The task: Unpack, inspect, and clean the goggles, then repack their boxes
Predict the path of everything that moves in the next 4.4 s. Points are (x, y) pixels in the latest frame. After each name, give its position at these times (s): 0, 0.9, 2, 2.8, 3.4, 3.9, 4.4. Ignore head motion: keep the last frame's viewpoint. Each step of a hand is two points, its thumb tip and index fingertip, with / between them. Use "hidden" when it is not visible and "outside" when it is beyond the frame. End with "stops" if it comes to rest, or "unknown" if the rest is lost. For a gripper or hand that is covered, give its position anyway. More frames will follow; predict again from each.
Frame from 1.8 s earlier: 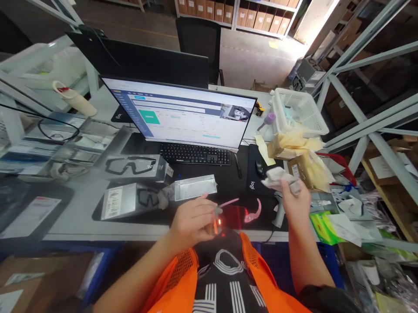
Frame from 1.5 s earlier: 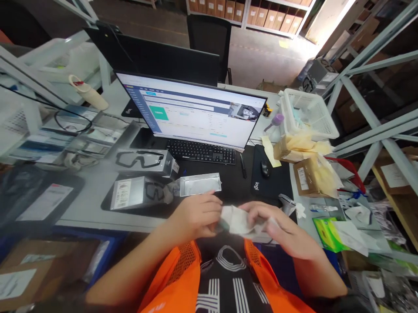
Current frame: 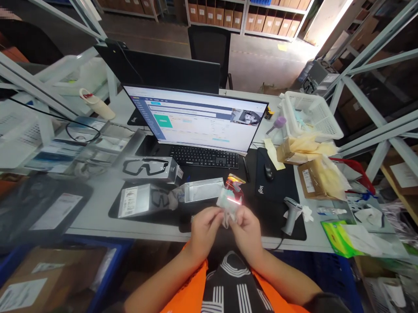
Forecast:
red-lens goggles with pink arms: (233, 189) (221, 179) (221, 197) (220, 195) (222, 197) (222, 196) (220, 189)
white cleaning tissue: (229, 205) (226, 196) (255, 208) (247, 226) (256, 206) (254, 203) (233, 212)
left hand: (222, 213)/(226, 217) (222, 214)/(225, 216) (209, 221)/(213, 229) (213, 211)/(218, 214) (214, 219)/(218, 223) (214, 221)/(218, 227) (212, 223)/(217, 229)
right hand: (228, 212)/(242, 224) (231, 189)/(245, 198) (259, 208)/(257, 208) (250, 208)/(250, 208) (258, 211)/(255, 213) (261, 205)/(257, 195) (239, 221)/(238, 212)

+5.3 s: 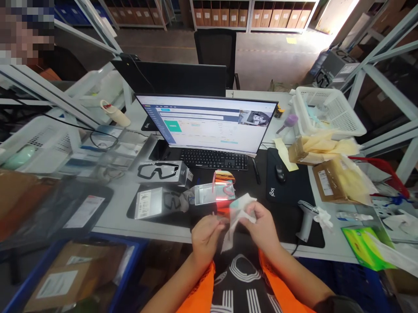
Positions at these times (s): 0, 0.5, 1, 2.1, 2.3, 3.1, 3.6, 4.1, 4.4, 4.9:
red-lens goggles with pink arms: (224, 191) (235, 189) (233, 188) (237, 189) (226, 190) (232, 197) (240, 193) (240, 193) (242, 195) (242, 195)
white cleaning tissue: (239, 214) (234, 215) (232, 211) (231, 216) (233, 217) (233, 221) (235, 209) (230, 208) (231, 211) (232, 214)
left hand: (221, 225)/(227, 223) (229, 229)/(233, 231) (227, 227)/(230, 231) (213, 210)/(218, 200) (222, 205)/(211, 185) (231, 215)/(225, 194) (228, 218)/(232, 196) (225, 220)/(229, 198) (228, 221)/(234, 199) (228, 221)/(234, 198)
right hand: (238, 216)/(249, 218) (241, 202)/(256, 207) (239, 205)/(255, 213) (232, 213)/(248, 230) (224, 223)/(231, 235) (230, 219)/(250, 232) (241, 202)/(259, 214) (237, 203)/(256, 215) (237, 205)/(258, 212) (235, 209)/(257, 216)

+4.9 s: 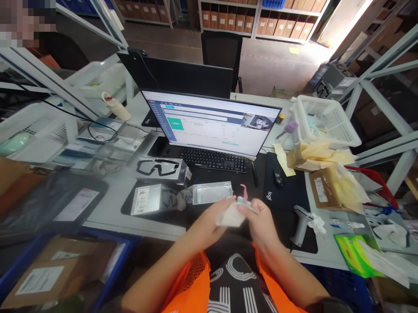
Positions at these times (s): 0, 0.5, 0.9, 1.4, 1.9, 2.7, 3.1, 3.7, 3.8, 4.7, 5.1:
red-lens goggles with pink arms: (243, 197) (235, 211) (235, 220) (234, 214) (239, 224) (240, 205) (240, 198) (246, 200) (244, 199) (247, 201) (243, 197)
white cleaning tissue: (233, 215) (273, 210) (265, 204) (261, 218) (247, 228) (229, 238) (238, 223) (248, 224) (253, 219) (253, 225) (251, 207)
left hand: (228, 221)/(235, 199) (217, 208)/(227, 198) (224, 214)/(234, 205) (222, 211)/(230, 201) (228, 216)/(237, 210) (228, 213)/(235, 217) (214, 221)/(219, 197) (227, 232)/(242, 217) (224, 229)/(241, 219) (234, 232)/(245, 218) (233, 226)/(238, 212)
right hand: (237, 209)/(256, 218) (265, 216)/(289, 227) (262, 210)/(284, 221) (258, 227)/(278, 229) (244, 231)/(261, 224) (230, 218)/(247, 222) (244, 210)/(260, 219) (243, 209)/(262, 216) (248, 202)/(265, 208) (243, 210)/(265, 218) (251, 195)/(263, 204)

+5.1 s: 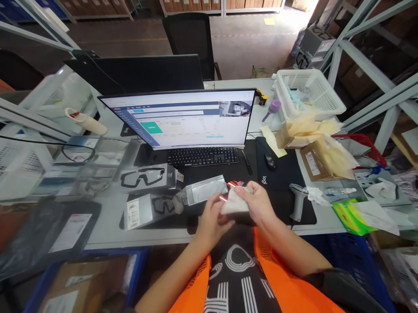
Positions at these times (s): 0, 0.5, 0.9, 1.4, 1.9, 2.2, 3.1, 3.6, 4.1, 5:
red-lens goggles with pink arms: (232, 190) (229, 190) (222, 192) (212, 198) (209, 196) (248, 187) (241, 206) (254, 193) (255, 192) (236, 200)
white cleaning tissue: (235, 202) (233, 203) (225, 206) (246, 190) stops
translucent white protective sleeve: (206, 189) (206, 189) (206, 189) (206, 189) (206, 189) (206, 189) (206, 189) (205, 189) (213, 186) (194, 208)
left hand: (228, 220)/(230, 206) (224, 215)/(224, 213) (225, 214)/(225, 212) (216, 210)/(213, 209) (205, 199)/(209, 197) (216, 207)/(209, 192) (230, 208)/(228, 204) (217, 186)/(214, 185) (210, 189)/(209, 187) (193, 216)/(191, 222)
right hand: (237, 187)/(252, 193) (232, 191)/(245, 196) (225, 206)/(234, 199) (246, 192)/(252, 189) (232, 204)/(224, 204) (269, 193)/(264, 197) (252, 200)/(253, 201) (267, 191)/(266, 187) (267, 199)/(270, 192) (249, 208)/(251, 204)

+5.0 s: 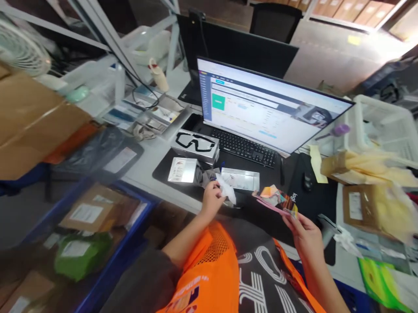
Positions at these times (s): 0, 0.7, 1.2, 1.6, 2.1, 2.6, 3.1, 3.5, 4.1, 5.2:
red-lens goggles with pink arms: (276, 201) (276, 202) (280, 198) (270, 201) (265, 197) (262, 202) (258, 203) (254, 196) (261, 194) (256, 192)
translucent white protective sleeve: (225, 189) (238, 202) (241, 194) (230, 178) (230, 174) (231, 181) (234, 175) (234, 177) (251, 179) (258, 185)
left hand: (222, 195)/(220, 200) (224, 194)/(233, 199) (230, 195)/(234, 194) (235, 196)/(235, 191) (236, 189)/(238, 192) (242, 190)/(241, 194) (245, 191)/(245, 195) (250, 196)/(249, 191) (235, 181)/(240, 179) (254, 207)/(252, 214)
right hand: (291, 215)/(290, 212) (299, 211)/(293, 209) (302, 213)/(299, 209) (284, 211)/(280, 208) (278, 209)/(276, 206) (277, 208)/(274, 204) (270, 206)/(263, 202) (266, 204)/(257, 200) (270, 202)/(265, 199) (266, 204)/(259, 200)

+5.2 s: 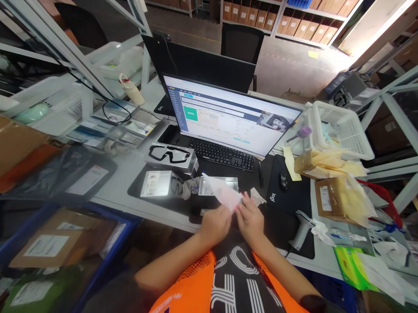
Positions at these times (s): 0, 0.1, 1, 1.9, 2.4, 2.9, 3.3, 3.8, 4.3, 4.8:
red-lens goggles with pink arms: (230, 199) (229, 198) (254, 203) (250, 208) (248, 205) (218, 207) (217, 213) (226, 207) (227, 211) hidden
translucent white protective sleeve: (223, 193) (224, 194) (252, 201) (249, 206) (247, 203) (217, 207) (217, 213) (226, 207) (227, 211) (221, 205)
gray cloth pouch: (191, 187) (191, 187) (191, 182) (192, 202) (190, 203) (191, 203) (191, 202) (191, 202) (200, 202) (209, 203)
left hand: (228, 214)/(227, 221) (232, 214)/(229, 222) (201, 184)/(197, 183) (193, 213)/(194, 213) (185, 211)/(193, 205) (194, 207)/(200, 191) (197, 212)/(205, 194) (205, 212)/(216, 193) (210, 212)/(224, 193) (220, 226)/(236, 216)
right hand: (239, 209)/(233, 206) (240, 207)/(233, 207) (259, 216)/(259, 209) (255, 222)/(255, 216) (253, 220)/(253, 213) (226, 218)/(225, 213) (231, 219)/(221, 222) (231, 213)/(227, 209) (237, 219)/(225, 212) (230, 213)/(223, 214)

